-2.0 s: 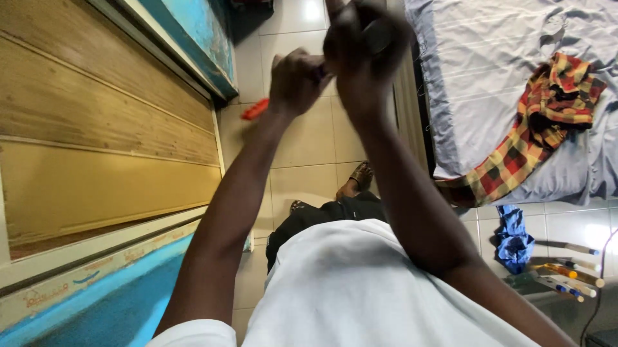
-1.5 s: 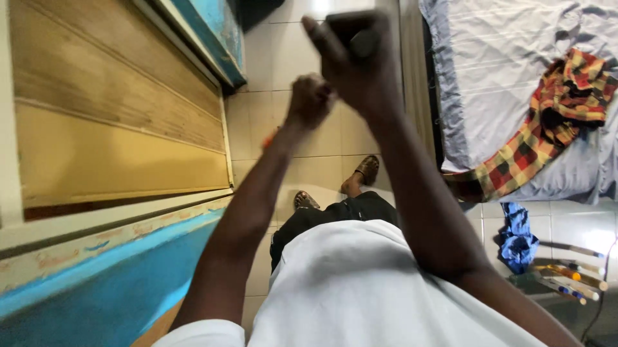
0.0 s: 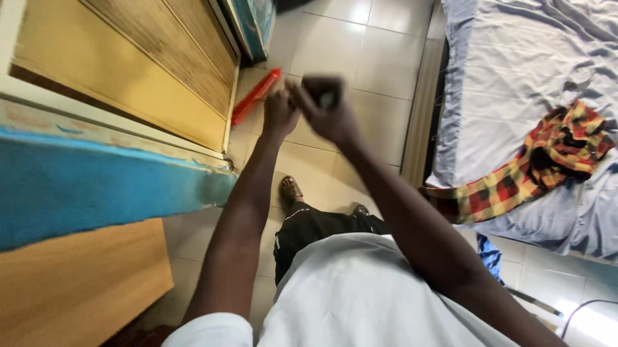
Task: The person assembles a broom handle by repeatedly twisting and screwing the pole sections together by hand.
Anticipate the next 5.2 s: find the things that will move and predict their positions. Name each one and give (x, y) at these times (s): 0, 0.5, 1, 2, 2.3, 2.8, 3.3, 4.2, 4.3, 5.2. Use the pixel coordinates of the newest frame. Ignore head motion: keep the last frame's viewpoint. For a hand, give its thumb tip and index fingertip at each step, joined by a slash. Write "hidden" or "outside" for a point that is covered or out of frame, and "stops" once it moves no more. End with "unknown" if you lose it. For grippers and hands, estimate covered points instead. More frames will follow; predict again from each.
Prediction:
red broom with purple handle: (257, 95) (332, 196) (298, 162) (324, 111) (344, 187) (366, 162) (390, 164) (446, 129) (448, 151) (448, 145)
left hand: (306, 97)/(294, 104) (379, 132)/(369, 136) (337, 155)/(330, 156) (354, 139)/(350, 131) (421, 149)/(407, 140) (438, 143)/(425, 136) (444, 158)/(432, 157) (431, 173)/(430, 163) (447, 180)/(447, 168) (448, 179)/(448, 172)
right hand: (292, 81)/(301, 100) (413, 101)/(416, 139) (356, 171)/(365, 185) (363, 155)/(368, 167) (465, 115)/(458, 123) (526, 130)/(494, 151) (501, 145)/(487, 173) (454, 189)/(446, 202) (500, 189)/(490, 195) (484, 196)/(470, 204)

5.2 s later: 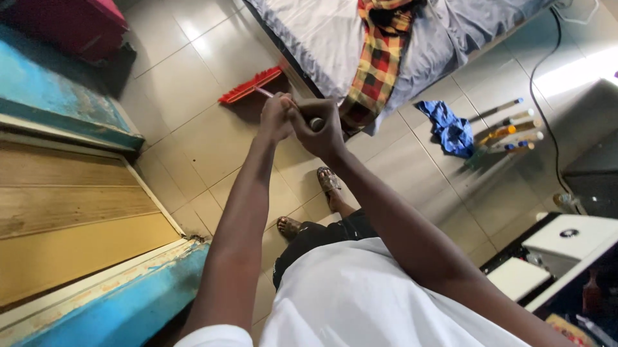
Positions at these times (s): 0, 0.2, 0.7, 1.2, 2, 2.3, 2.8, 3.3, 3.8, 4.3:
red broom with purple handle: (253, 87) (264, 124) (252, 147) (262, 146) (292, 144) (337, 182) (401, 209) (324, 200) (396, 305) (264, 249)
left hand: (298, 104)/(296, 99) (318, 106)/(317, 100) (319, 109)/(304, 115) (323, 137)/(310, 135) (325, 153)/(322, 138) (365, 156)/(356, 152) (373, 176)/(360, 181) (344, 183)/(334, 173) (374, 226)/(360, 234) (303, 232)/(295, 229)
right hand: (286, 102)/(294, 115) (293, 80)/(306, 115) (291, 84)/(301, 117) (297, 125)/(308, 151) (316, 165)/(320, 161) (400, 182)/(409, 179) (483, 209)/(471, 220) (369, 218)/(376, 220) (427, 335)/(437, 319) (308, 297)/(326, 292)

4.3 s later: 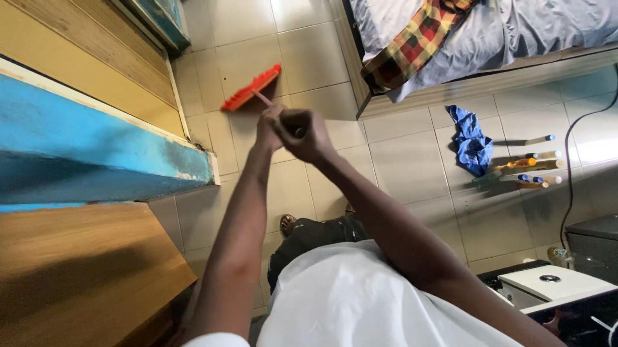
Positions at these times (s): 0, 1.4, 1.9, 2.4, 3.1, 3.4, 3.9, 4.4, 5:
red broom with purple handle: (252, 89) (252, 195) (199, 156) (251, 220) (231, 164) (325, 207) (280, 187) (410, 220) (306, 138)
left hand: (292, 116)/(287, 111) (273, 140)/(262, 151) (245, 144)/(241, 144) (289, 162)/(275, 170) (288, 145)/(280, 143) (341, 143)/(329, 149) (307, 165)/(303, 166) (397, 143)/(386, 155) (340, 144)/(330, 141)
right hand: (272, 123)/(290, 132) (170, 107)/(223, 138) (208, 161)/(235, 177) (200, 134)/(228, 164) (243, 142)/(270, 161) (306, 106)/(336, 142) (319, 184)/(335, 193) (430, 108)/(433, 130) (351, 153)/(368, 162)

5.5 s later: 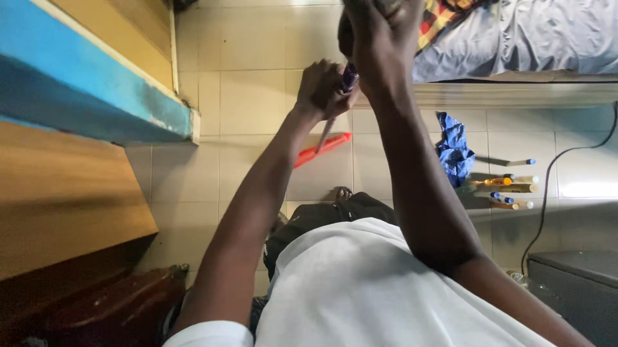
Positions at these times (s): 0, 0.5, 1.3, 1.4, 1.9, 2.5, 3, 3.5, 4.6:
red broom with purple handle: (319, 149) (312, 52) (266, 137) (255, 118) (258, 141) (214, 155) (244, 198) (150, 219) (116, 221)
left hand: (355, 85)/(345, 86) (343, 85)/(337, 86) (336, 94)/(325, 95) (318, 90)/(307, 90) (310, 112)/(305, 106) (267, 123)/(261, 121) (277, 136)/(273, 139) (202, 164)/(196, 172) (138, 186)/(132, 190)
right hand: outside/(360, 11) (325, 82)/(335, 97) (329, 36)/(330, 71) (298, 63)/(308, 90) (272, 94)/(295, 115) (246, 117)/(258, 132) (220, 110)/(257, 130) (152, 189)/(187, 196) outside/(53, 237)

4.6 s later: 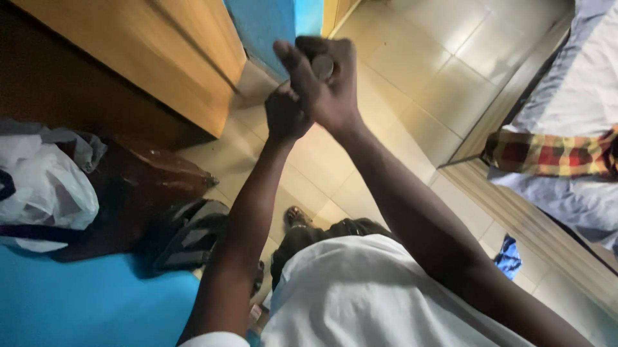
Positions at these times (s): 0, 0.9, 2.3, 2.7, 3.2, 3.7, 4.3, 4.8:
red broom with purple handle: (311, 108) (286, 151) (306, 207) (406, 225) (338, 332) (400, 343) (341, 289) outside
left hand: (322, 96)/(308, 94) (304, 93)/(294, 109) (331, 197)/(322, 191) (391, 199)/(381, 208) (352, 253)/(344, 255) (381, 262)/(370, 269) (362, 249)/(352, 249) (477, 281)/(453, 281)
right hand: (283, 48)/(311, 84) (245, 9)/(278, 46) (359, 224)/(365, 225) (418, 219)/(420, 215) (380, 301)/(389, 303) (386, 337)/(397, 331) (392, 324)/(409, 328) (516, 268)/(506, 274)

